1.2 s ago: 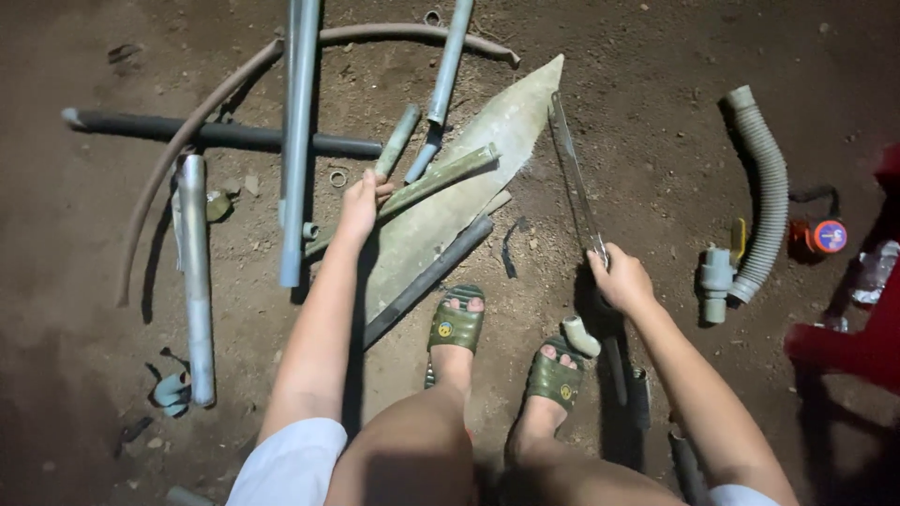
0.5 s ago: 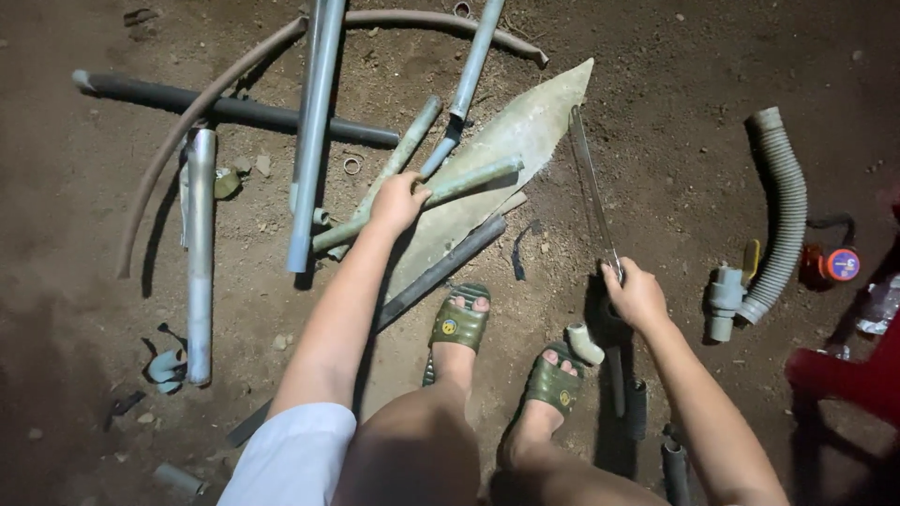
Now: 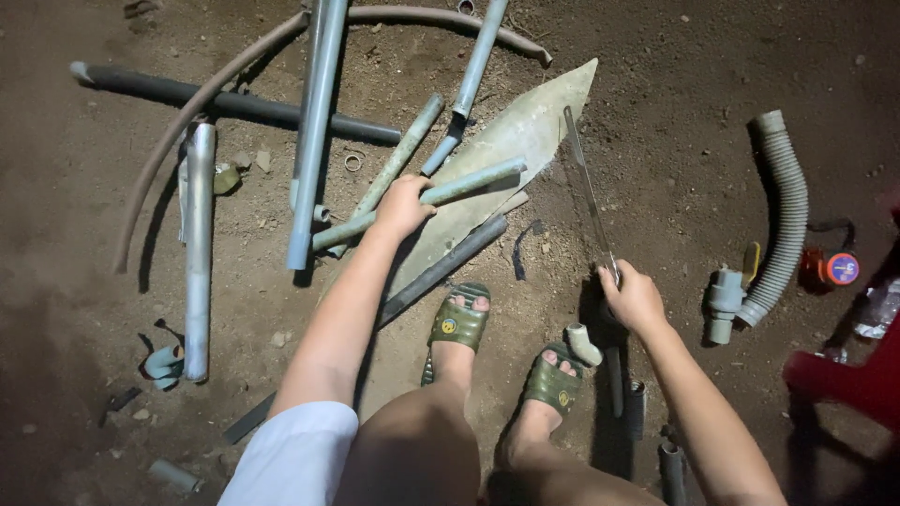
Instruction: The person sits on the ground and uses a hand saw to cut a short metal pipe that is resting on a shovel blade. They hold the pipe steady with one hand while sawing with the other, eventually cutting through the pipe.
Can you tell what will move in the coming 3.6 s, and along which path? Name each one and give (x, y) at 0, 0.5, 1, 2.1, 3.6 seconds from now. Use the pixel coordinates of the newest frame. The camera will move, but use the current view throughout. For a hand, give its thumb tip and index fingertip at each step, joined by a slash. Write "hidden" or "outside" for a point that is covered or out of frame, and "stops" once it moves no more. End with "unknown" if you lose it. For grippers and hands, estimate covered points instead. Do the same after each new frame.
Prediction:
left hand: (434, 213)/(431, 188) (437, 188)/(434, 187) (434, 189)/(432, 186) (375, 165)/(376, 166) (331, 162)/(331, 163)

